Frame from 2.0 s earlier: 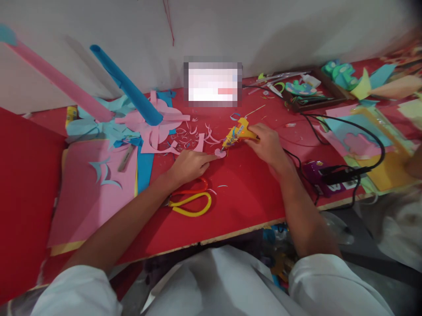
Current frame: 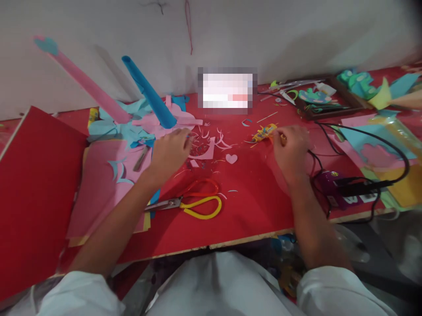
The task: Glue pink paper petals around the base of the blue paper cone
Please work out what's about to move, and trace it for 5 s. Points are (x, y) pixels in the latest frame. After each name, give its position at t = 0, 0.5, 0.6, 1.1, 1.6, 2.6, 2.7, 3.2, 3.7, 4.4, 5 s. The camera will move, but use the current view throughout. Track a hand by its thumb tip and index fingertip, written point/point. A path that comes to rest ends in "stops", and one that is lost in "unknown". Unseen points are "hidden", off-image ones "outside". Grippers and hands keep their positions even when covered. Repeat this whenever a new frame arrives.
pink paper piece with curved edge: (210, 152) (210, 152) (205, 153) (201, 155) (195, 165) (200, 159) (200, 161) (206, 155) (204, 154) (203, 154) (208, 157)
pink paper piece with curved edge: hidden hidden hidden (160, 149) (160, 150) (160, 144) (164, 141) (189, 152) (192, 154) (192, 155) (198, 157)
left hand: (190, 139)/(190, 136) (167, 147)/(156, 145) (165, 147)/(156, 145) (164, 147)/(155, 146) (164, 147)/(152, 147) (165, 145)/(154, 153) (170, 146)/(161, 156) (193, 158)/(187, 154) (198, 160)/(193, 169) (200, 161)/(192, 171) (202, 165)/(194, 171)
right hand: (276, 131)/(272, 136) (203, 156)/(204, 157) (203, 154)/(203, 156) (197, 161)/(196, 153) (187, 172)/(192, 168) (190, 166)/(197, 168) (192, 162)/(199, 167) (196, 156)/(203, 161) stops

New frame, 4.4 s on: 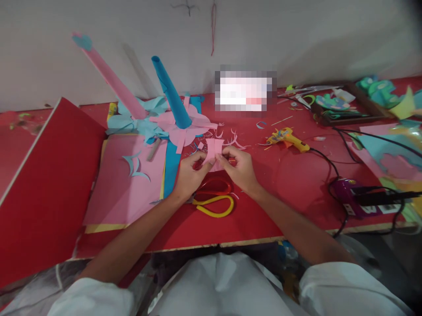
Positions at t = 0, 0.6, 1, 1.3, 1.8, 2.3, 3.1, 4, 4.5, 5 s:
pink paper piece with curved edge: (219, 152) (224, 155) (225, 154) (224, 154) (226, 158) (223, 157) (221, 154) stops
pink paper piece with curved edge: (210, 151) (215, 154) (216, 155) (216, 155) (218, 158) (216, 157) (214, 154) stops
left hand: (217, 158)/(208, 167) (219, 162)/(210, 168) (224, 165)/(207, 172) (222, 165)/(206, 173) (223, 167)/(209, 174) (220, 165)/(203, 172) (220, 163)/(199, 170) (220, 163)/(203, 170) (219, 163)/(200, 169) (217, 162)/(200, 169)
right hand: (214, 154)/(222, 162) (214, 153)/(221, 161) (216, 151)/(226, 160) (215, 151)/(228, 162) (220, 148)/(222, 159) (245, 134)/(240, 130) (254, 158)/(248, 157) (243, 152)/(237, 157) (247, 153)/(244, 159) (261, 147)/(260, 150)

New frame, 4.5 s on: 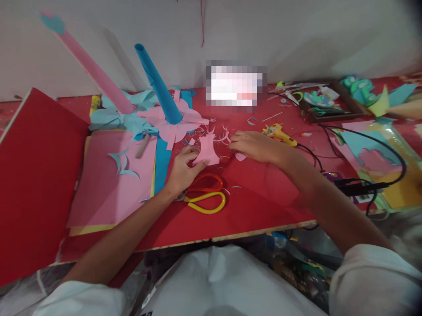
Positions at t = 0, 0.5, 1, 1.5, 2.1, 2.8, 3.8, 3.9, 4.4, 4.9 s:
small pink paper heart: (241, 156) (241, 156) (241, 156) (239, 157) (240, 156) (236, 147) (233, 137) stops
right hand: (238, 150)/(235, 155) (251, 144)/(250, 146) (247, 155)/(247, 156) (247, 150)/(236, 152) (239, 152)/(235, 156) (236, 142)/(234, 145) (235, 132)/(229, 135) (235, 134)/(229, 137) stops

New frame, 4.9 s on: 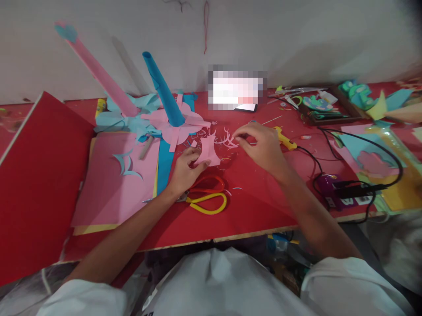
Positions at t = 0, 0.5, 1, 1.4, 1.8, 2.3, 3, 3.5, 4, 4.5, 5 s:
small pink paper heart: (233, 139) (232, 140) (219, 141) (206, 140) (212, 141) (213, 141) (213, 144) (209, 148) stops
pink paper piece with curved edge: (212, 151) (212, 151) (211, 151) (208, 151) (212, 154) (214, 154) (215, 155) (213, 159) stops
pink paper piece with curved edge: (205, 151) (205, 151) (204, 150) (200, 149) (204, 151) (205, 152) (206, 154) (205, 158) stops
left hand: (209, 160)/(193, 167) (209, 160)/(193, 167) (211, 159)/(193, 166) (209, 156)/(192, 167) (213, 159)/(194, 167) (213, 159)/(195, 167) (215, 162)/(200, 164) (205, 152)/(202, 147) (204, 152)/(199, 157) (206, 153)/(200, 158) (207, 152)/(200, 158)
right hand: (237, 137)/(233, 140) (239, 138)/(235, 140) (226, 138)/(226, 140) (207, 149)/(211, 148) (211, 146)/(215, 147) (214, 147)/(217, 145) (210, 147)/(221, 143) (206, 152)/(215, 145) stops

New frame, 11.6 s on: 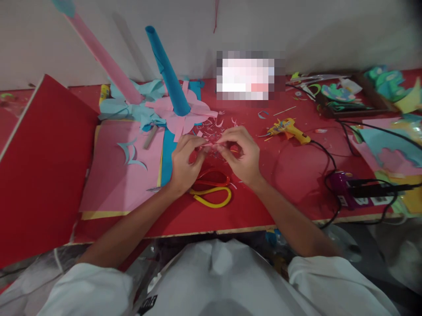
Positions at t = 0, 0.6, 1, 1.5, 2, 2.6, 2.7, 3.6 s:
right hand: (218, 145)/(217, 146) (217, 141)/(218, 145) (219, 139)/(221, 142) (218, 139)/(221, 141) (220, 138)/(223, 143) (221, 137)/(223, 144) (221, 136)/(223, 143) (232, 131)/(235, 129)

